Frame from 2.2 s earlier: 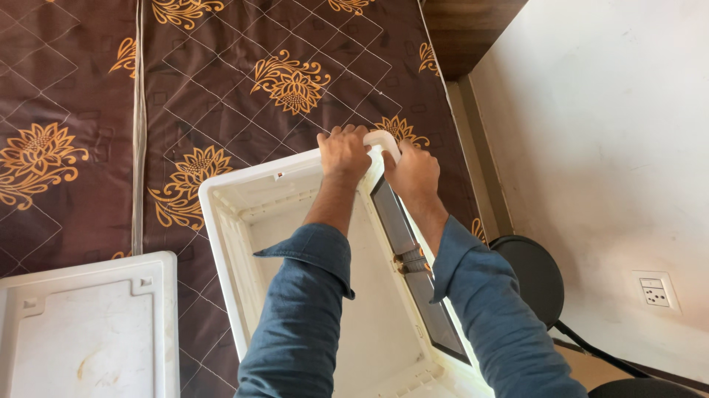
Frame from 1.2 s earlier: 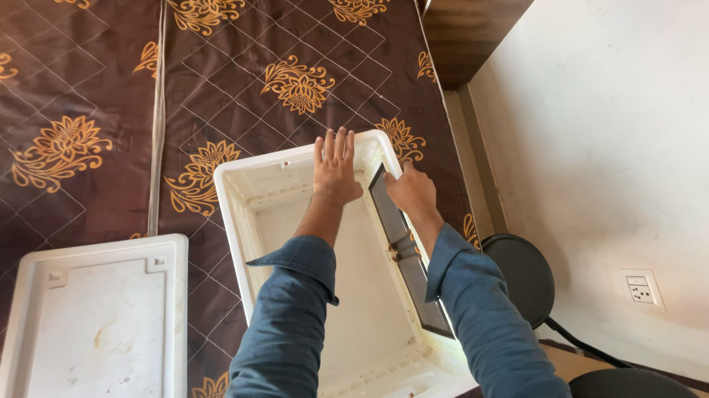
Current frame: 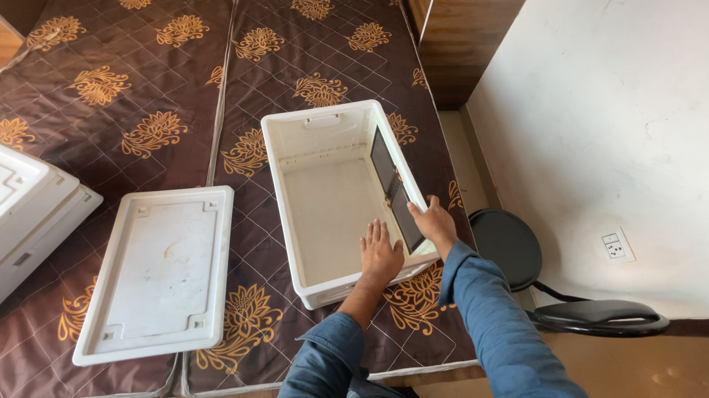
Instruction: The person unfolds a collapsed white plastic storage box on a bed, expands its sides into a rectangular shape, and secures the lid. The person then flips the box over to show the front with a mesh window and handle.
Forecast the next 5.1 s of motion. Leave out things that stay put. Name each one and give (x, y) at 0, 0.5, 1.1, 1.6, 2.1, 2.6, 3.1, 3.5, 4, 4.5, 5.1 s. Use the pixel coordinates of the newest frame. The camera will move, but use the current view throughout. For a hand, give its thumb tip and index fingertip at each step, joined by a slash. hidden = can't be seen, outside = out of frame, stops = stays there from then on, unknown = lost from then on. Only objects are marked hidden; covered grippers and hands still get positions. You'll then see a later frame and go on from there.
left hand: (399, 243)/(381, 222) (394, 256)/(387, 260) (394, 258)/(389, 267) (402, 267)/(391, 276) (387, 276)/(387, 269) (394, 278)/(396, 260) (391, 279)/(380, 250) (292, 293)/(277, 270) (174, 319)/(166, 308) (195, 341)/(185, 343) (191, 329)/(196, 336)
right hand: (409, 203)/(431, 198) (426, 224)/(439, 229) (430, 232)/(442, 237) (428, 243)/(426, 227) (423, 251)/(424, 258) (424, 252)/(422, 257) (397, 255)/(398, 257) (279, 284)/(285, 268) (192, 307)/(192, 291) (213, 330)/(228, 316) (216, 342)/(233, 325)

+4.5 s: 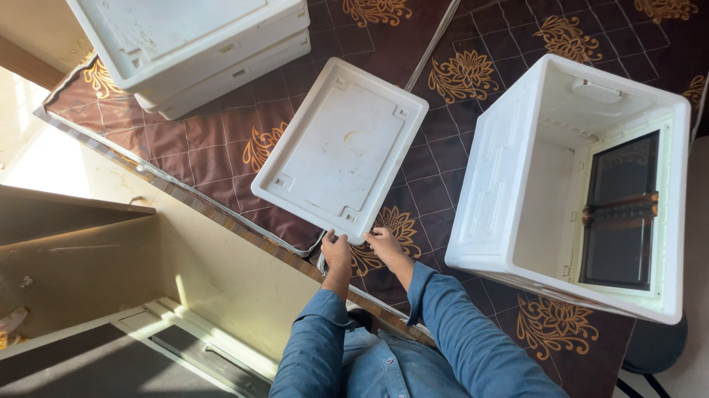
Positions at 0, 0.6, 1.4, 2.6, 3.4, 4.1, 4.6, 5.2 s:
white plastic box lid: (342, 148) (347, 149) (371, 144) (542, 176) (576, 204) (582, 194) (577, 189) (570, 189)
left hand: (345, 234)/(332, 228) (348, 222)/(340, 227) (359, 210)/(362, 211) (547, 279)/(522, 261) (557, 316)/(547, 307) (517, 265)/(516, 249) (518, 270)/(516, 240) (536, 239)/(498, 208)
right hand: (364, 235)/(373, 230) (364, 247)/(376, 241) (400, 213)/(410, 207) (626, 302)/(616, 284) (656, 321)/(650, 307) (660, 310)/(664, 305) (642, 292)/(641, 285) (655, 274)/(658, 260)

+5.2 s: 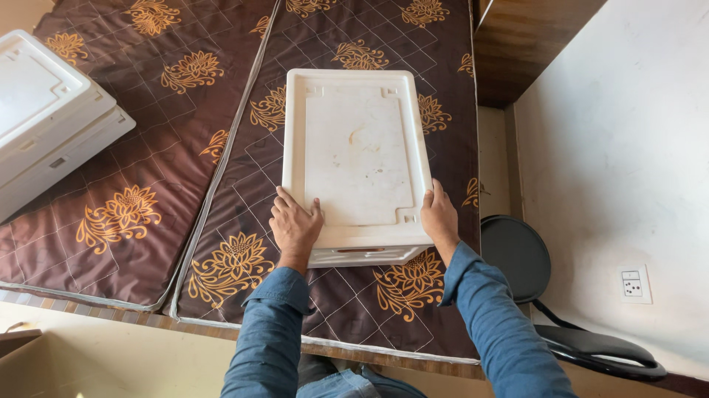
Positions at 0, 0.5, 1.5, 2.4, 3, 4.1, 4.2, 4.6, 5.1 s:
white plastic box lid: (357, 153) (353, 149) (352, 157) (356, 165) (357, 163) (358, 167) (356, 167) (357, 167) (354, 159)
left hand: (317, 201)/(275, 188) (319, 190)/(279, 173) (295, 132)/(279, 123) (297, 102)/(285, 103) (297, 88)/(283, 80) (295, 81)/(285, 82) (293, 83)/(281, 78) (289, 109)/(283, 122) (294, 159)/(284, 173)
right hand: (430, 190)/(434, 179) (423, 180)/(430, 167) (399, 139)/(419, 140) (404, 105)/(415, 110) (401, 83)/(411, 84) (403, 80)/(410, 100) (404, 82)/(411, 101) (412, 103)/(417, 123) (418, 144)/(422, 153)

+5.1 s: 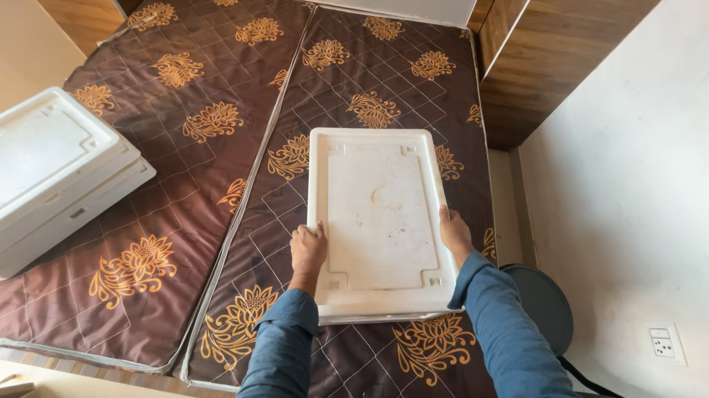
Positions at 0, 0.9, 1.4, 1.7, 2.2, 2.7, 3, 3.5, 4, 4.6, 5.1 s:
white plastic storage box with windowed doors: (379, 232) (361, 251) (304, 241) (281, 228) (267, 207) (267, 200) (262, 193) (255, 188) (265, 190) (268, 179) (263, 173)
white plastic box lid: (379, 219) (366, 212) (302, 206) (275, 189) (252, 159) (250, 152) (241, 146) (231, 141) (242, 142) (246, 130) (237, 123)
left hand: (321, 222)/(309, 233) (353, 290)/(327, 297) (257, 283)/(237, 274) (246, 280)/(201, 269) (208, 232)/(165, 226) (199, 222)/(158, 219) (184, 211)/(143, 207) (190, 221)/(146, 217) (189, 219)/(145, 215) (216, 235)/(169, 233) (203, 229)/(159, 225)
right hand: (443, 205)/(446, 211) (430, 254)/(425, 261) (320, 259)/(318, 277) (282, 237)/(289, 255) (327, 211)/(341, 205) (324, 213)/(333, 211) (298, 212)/(306, 208) (290, 210)/(310, 195) (318, 215)/(353, 213) (324, 222)/(326, 230) (321, 206)/(320, 215)

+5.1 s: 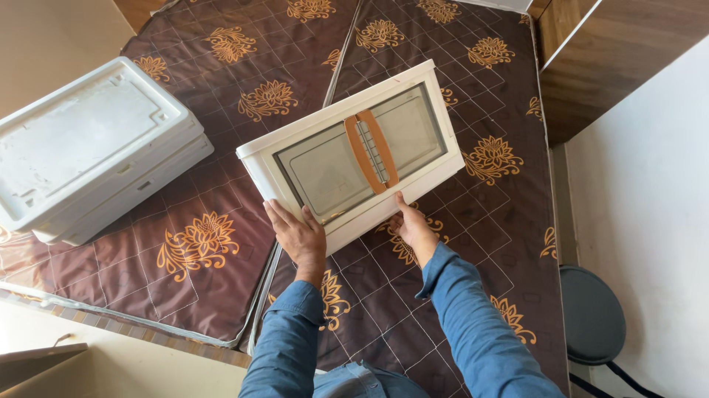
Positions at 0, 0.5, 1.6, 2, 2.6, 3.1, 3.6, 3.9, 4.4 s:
white plastic storage box with windowed doors: (353, 158) (360, 162) (353, 153) (353, 154) (349, 151) (348, 154) (352, 164) (366, 178) (369, 191)
white plastic box lid: (337, 107) (348, 109) (338, 99) (337, 99) (332, 98) (334, 101) (340, 112) (354, 134) (358, 150)
left hand: (306, 207)/(270, 201) (297, 204)/(263, 191) (294, 214)/(261, 201) (293, 216)/(263, 202) (325, 228)/(310, 208) (327, 236)/(310, 215) (328, 251)/(320, 233) (329, 276)/(332, 260) (334, 290)/(334, 270)
right hand: (400, 194)/(394, 202) (398, 207)/(389, 214) (320, 246)/(312, 216) (320, 245)/(313, 216) (333, 233)/(330, 203) (332, 239)/(331, 207) (337, 250)/(336, 220) (339, 262)/(346, 239) (347, 242)/(345, 202)

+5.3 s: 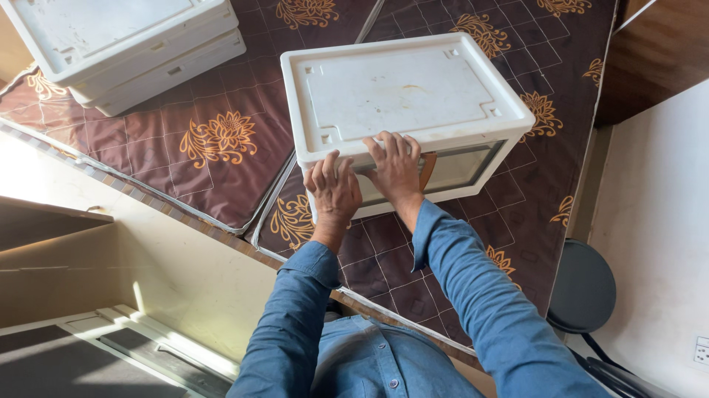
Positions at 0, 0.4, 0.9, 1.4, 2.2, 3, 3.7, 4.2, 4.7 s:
white plastic storage box with windowed doors: (401, 130) (406, 138) (403, 140) (400, 136) (410, 144) (435, 157) (512, 154) (525, 147) (533, 134)
white plastic box lid: (401, 95) (409, 108) (405, 118) (401, 119) (412, 129) (443, 139) (524, 139) (539, 128) (551, 112)
left hand: (351, 173)/(349, 159) (352, 173)/(351, 166) (350, 174)/(347, 178) (345, 182)/(343, 183) (372, 200)/(371, 193) (430, 209)/(441, 192) (480, 188)/(497, 175) (495, 174)/(514, 159) (502, 165)/(525, 143)
right hand: (357, 171)/(366, 138) (367, 193)/(373, 166) (361, 189)/(366, 181) (357, 174)/(363, 175) (378, 187)/(384, 185) (456, 206)/(480, 196) (507, 194)/(539, 191) (522, 178)/(553, 174) (535, 157)/(559, 159)

